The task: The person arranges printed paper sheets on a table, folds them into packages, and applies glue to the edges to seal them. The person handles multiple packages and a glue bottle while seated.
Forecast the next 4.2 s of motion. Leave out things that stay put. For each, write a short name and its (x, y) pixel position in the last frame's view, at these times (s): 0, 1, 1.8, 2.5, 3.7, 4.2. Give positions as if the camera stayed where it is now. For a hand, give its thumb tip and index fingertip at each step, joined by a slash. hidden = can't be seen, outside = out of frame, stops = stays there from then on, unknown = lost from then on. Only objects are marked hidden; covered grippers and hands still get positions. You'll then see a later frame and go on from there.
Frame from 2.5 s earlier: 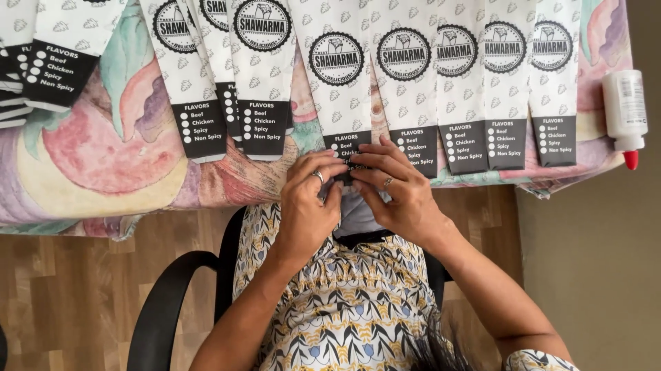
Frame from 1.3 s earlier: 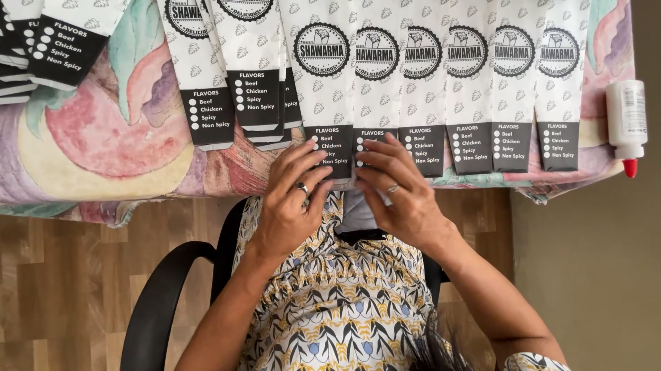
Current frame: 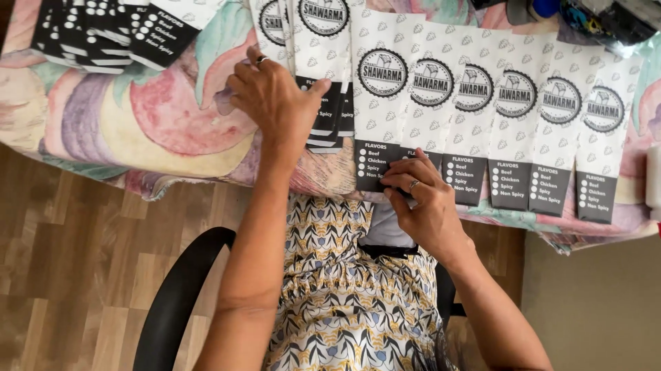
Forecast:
stack of shawarma paper packages: (305, 52) (177, 26) (174, 54) stops
printed shawarma paper package: (322, 41) hidden (324, 83) (341, 84) (336, 88) (336, 88)
printed shawarma paper package: hidden hidden (211, 45) (211, 45) (211, 45) (285, 76)
left hand: (329, 84)/(260, 57) (190, 27)/(162, 3) (364, 149)/(345, 98) (334, 189)/(337, 178) (263, 116)/(259, 88) (289, 177)/(310, 152)
right hand: (387, 189)/(383, 183) (384, 190)/(379, 184) (388, 184)/(378, 175) (392, 184)/(379, 170) (348, 181)/(344, 176) (343, 184)/(334, 176)

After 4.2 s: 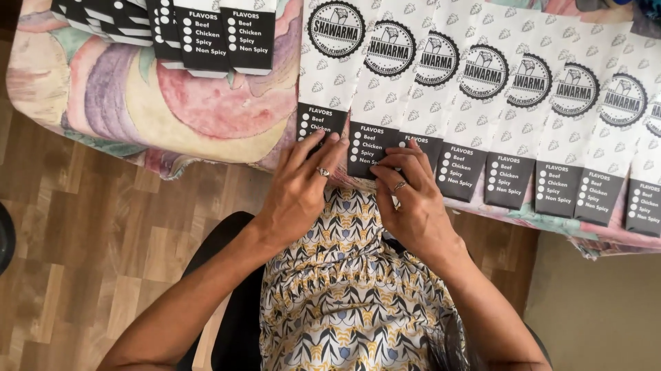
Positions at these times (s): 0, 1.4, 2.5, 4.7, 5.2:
printed shawarma paper package: (251, 19) (251, 19) (289, 45) (282, 47) (282, 47)
left hand: (320, 167)/(346, 141) (309, 163)/(322, 160) (300, 153)/(302, 136) unknown
right hand: (379, 178)/(371, 169) (343, 169)/(340, 169) (346, 165)/(335, 153) (300, 155)/(295, 154) (300, 155)/(290, 148)

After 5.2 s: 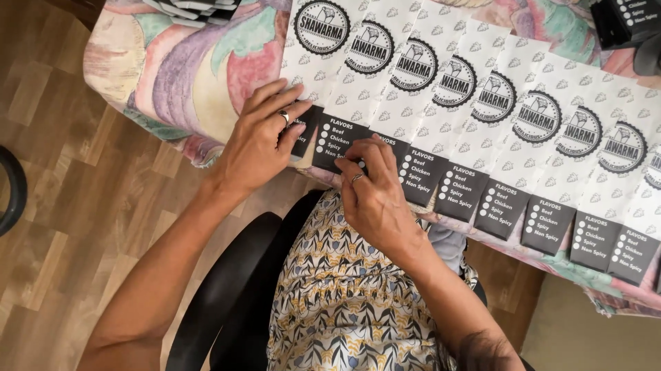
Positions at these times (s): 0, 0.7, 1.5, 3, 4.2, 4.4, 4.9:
printed shawarma paper package: (312, 54) (320, 53) (321, 55) (323, 56) (323, 55) (323, 56) (329, 57)
left hand: (304, 124)/(313, 101) (283, 151)/(284, 142) (277, 138)/(286, 130) (278, 155)/(284, 140) (278, 141)/(285, 136) (274, 138)/(285, 126) outside
right hand: (348, 172)/(339, 164) (296, 160)/(303, 154) (306, 157)/(311, 155) (301, 155)/(306, 157) (305, 156)/(305, 153) (310, 157)/(300, 160) (312, 158)/(299, 154)

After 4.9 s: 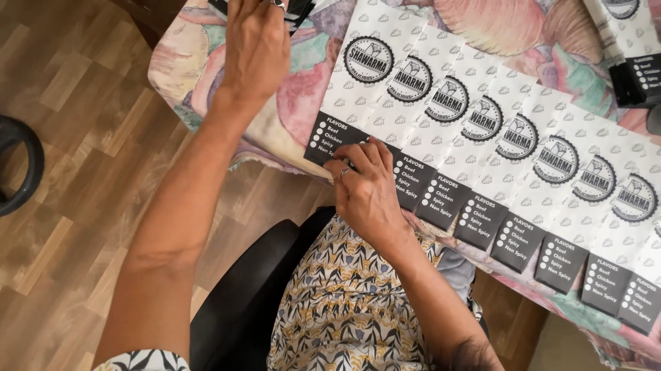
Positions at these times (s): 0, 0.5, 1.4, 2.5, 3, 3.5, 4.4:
printed shawarma paper package: hidden (273, 11) (317, 62) (323, 65) hidden hidden hidden
left hand: (271, 16)/outside (277, 2)/outside (274, 144)/(278, 122) (272, 131)/(280, 121) (236, 137)/(248, 130) (500, 173)/(499, 158) (655, 337)/outside
right hand: (340, 170)/(328, 165) (342, 167)/(325, 157) (302, 152)/(300, 143) (297, 144)/(297, 141) (323, 156)/(331, 133) outside outside

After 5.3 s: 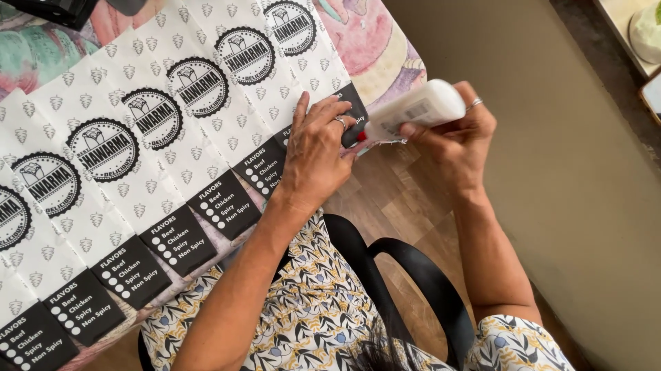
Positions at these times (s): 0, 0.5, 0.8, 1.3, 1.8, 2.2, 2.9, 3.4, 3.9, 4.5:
white glue bottle with red tip: (415, 112) (405, 121) (439, 104) (410, 120) (410, 123) (457, 102) (384, 132) (383, 133) (397, 127) (387, 132)
left hand: (357, 155)/(353, 123) (356, 154)/(353, 124) (361, 144)/(354, 125) (360, 142)/(354, 126) (363, 146)/(353, 128) (360, 130)/(354, 118) (317, 179)/(315, 155) (312, 181)/(313, 153) (315, 165)/(312, 153) (312, 157)/(315, 154)
right hand: (396, 128)/(429, 107) (386, 137)/(417, 117) (423, 115)/(454, 102) (390, 133)/(420, 115) (387, 139)/(420, 123) (454, 107)/(478, 97) (367, 153)/(394, 130) (360, 148)/(391, 130) (384, 143)/(415, 127) (371, 147)/(398, 128)

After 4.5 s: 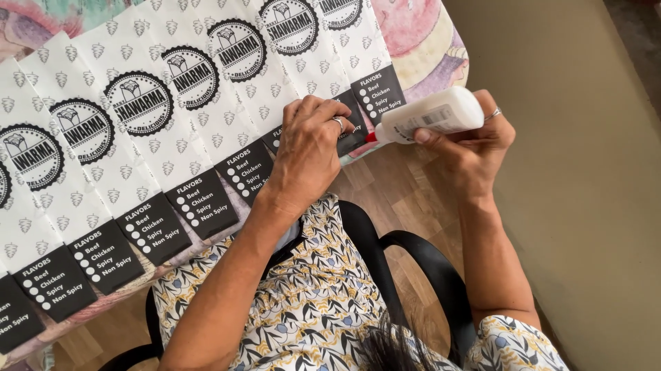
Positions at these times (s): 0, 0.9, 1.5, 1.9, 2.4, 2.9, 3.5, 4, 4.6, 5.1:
white glue bottle with red tip: (430, 117) (439, 117) (342, 152) (352, 150) (380, 139) (384, 135) (401, 131) (325, 160) (304, 170) (337, 157)
left hand: (344, 138)/(349, 135) (311, 155)/(307, 145) (301, 184)/(296, 160) (303, 183)/(299, 161) (304, 166)/(302, 162) (288, 162)/(300, 162) (290, 160)/(304, 161) (271, 205)/(266, 186) (264, 207)/(263, 188) (270, 196)/(265, 187)
right hand: (410, 132)/(441, 116) (431, 137)/(467, 127) (332, 170)/(355, 146) (336, 168)/(361, 143) (367, 156)/(396, 130) (371, 153)/(398, 127) (392, 149)/(424, 131) (318, 183)/(338, 156) (292, 192)/(315, 163) (327, 179)/(352, 154)

